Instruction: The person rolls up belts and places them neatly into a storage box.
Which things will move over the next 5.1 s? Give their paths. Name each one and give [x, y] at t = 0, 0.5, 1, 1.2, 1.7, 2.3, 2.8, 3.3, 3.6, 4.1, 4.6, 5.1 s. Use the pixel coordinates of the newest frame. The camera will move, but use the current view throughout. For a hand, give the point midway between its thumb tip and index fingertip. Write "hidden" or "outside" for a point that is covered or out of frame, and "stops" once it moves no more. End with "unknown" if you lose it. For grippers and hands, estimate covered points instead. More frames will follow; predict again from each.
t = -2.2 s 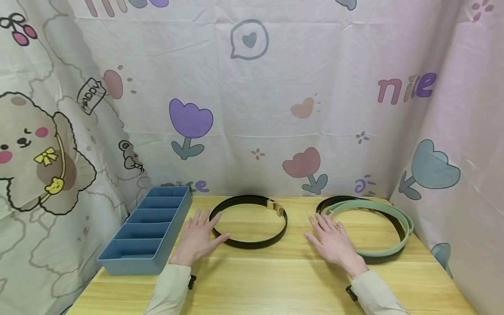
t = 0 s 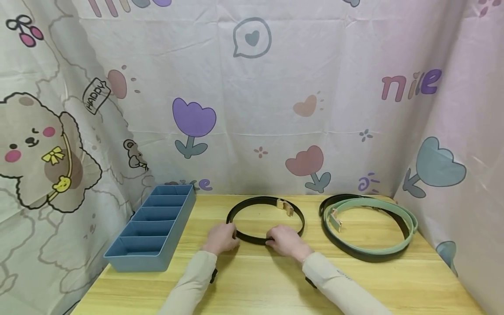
left hand: [229, 244] [223, 250] [242, 256] [244, 258] [248, 250] [242, 251] [226, 243] [223, 242] [217, 249] [212, 259] [229, 274] [249, 270]
right hand: [263, 246] [275, 240] [256, 241] [252, 250] [254, 235] [286, 213] [288, 210] [258, 234] [265, 253] [294, 242] [274, 241] [263, 258]

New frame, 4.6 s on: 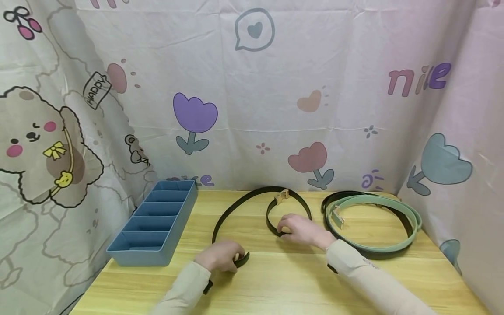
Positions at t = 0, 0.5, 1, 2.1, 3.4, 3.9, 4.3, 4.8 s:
left hand: [231, 270] [250, 266] [256, 263] [260, 262] [259, 261] [260, 259] [262, 258] [264, 258]
right hand: [276, 238] [264, 255] [261, 260] [264, 255] [261, 259] [263, 257] stops

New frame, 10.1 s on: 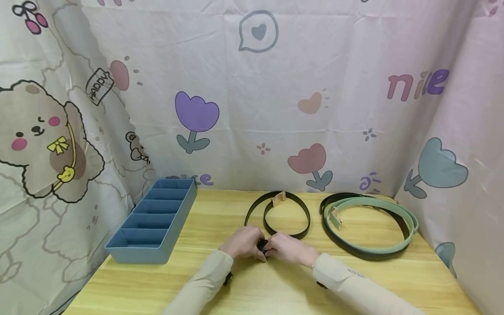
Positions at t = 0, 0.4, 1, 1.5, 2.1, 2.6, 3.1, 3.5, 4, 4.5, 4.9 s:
left hand: [259, 258] [261, 255] [258, 256] [261, 248] [258, 254] [258, 254] [257, 253] stops

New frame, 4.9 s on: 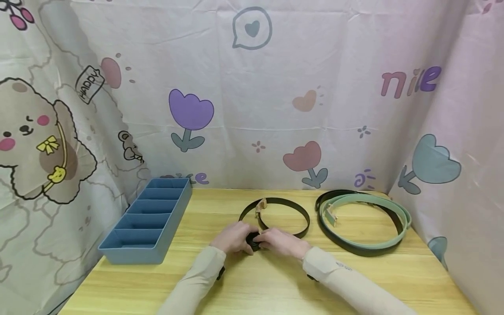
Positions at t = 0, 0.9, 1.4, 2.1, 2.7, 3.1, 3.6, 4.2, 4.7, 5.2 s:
black belt with gold buckle: [269, 223] [268, 225] [267, 225] [267, 225] [267, 225] [266, 224] [265, 224] [259, 217] [259, 214] [262, 217]
left hand: [250, 251] [247, 250] [244, 250] [243, 248] [247, 245] [243, 248] [243, 247] [236, 244] [233, 246] [245, 254]
right hand: [250, 250] [249, 248] [247, 250] [246, 246] [244, 245] [242, 248] [242, 244] [261, 230] [282, 221] [249, 242]

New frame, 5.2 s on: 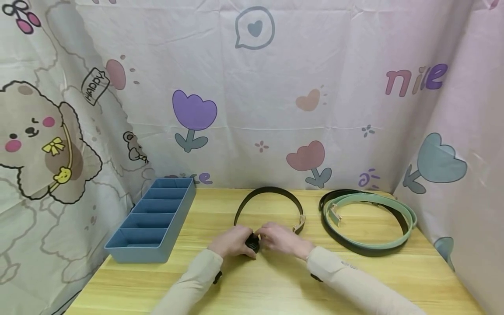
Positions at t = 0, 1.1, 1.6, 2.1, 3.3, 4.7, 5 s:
left hand: [248, 254] [255, 251] [255, 247] stops
right hand: [253, 242] [259, 250] [257, 250] [259, 249] [260, 250] [256, 248] [254, 249]

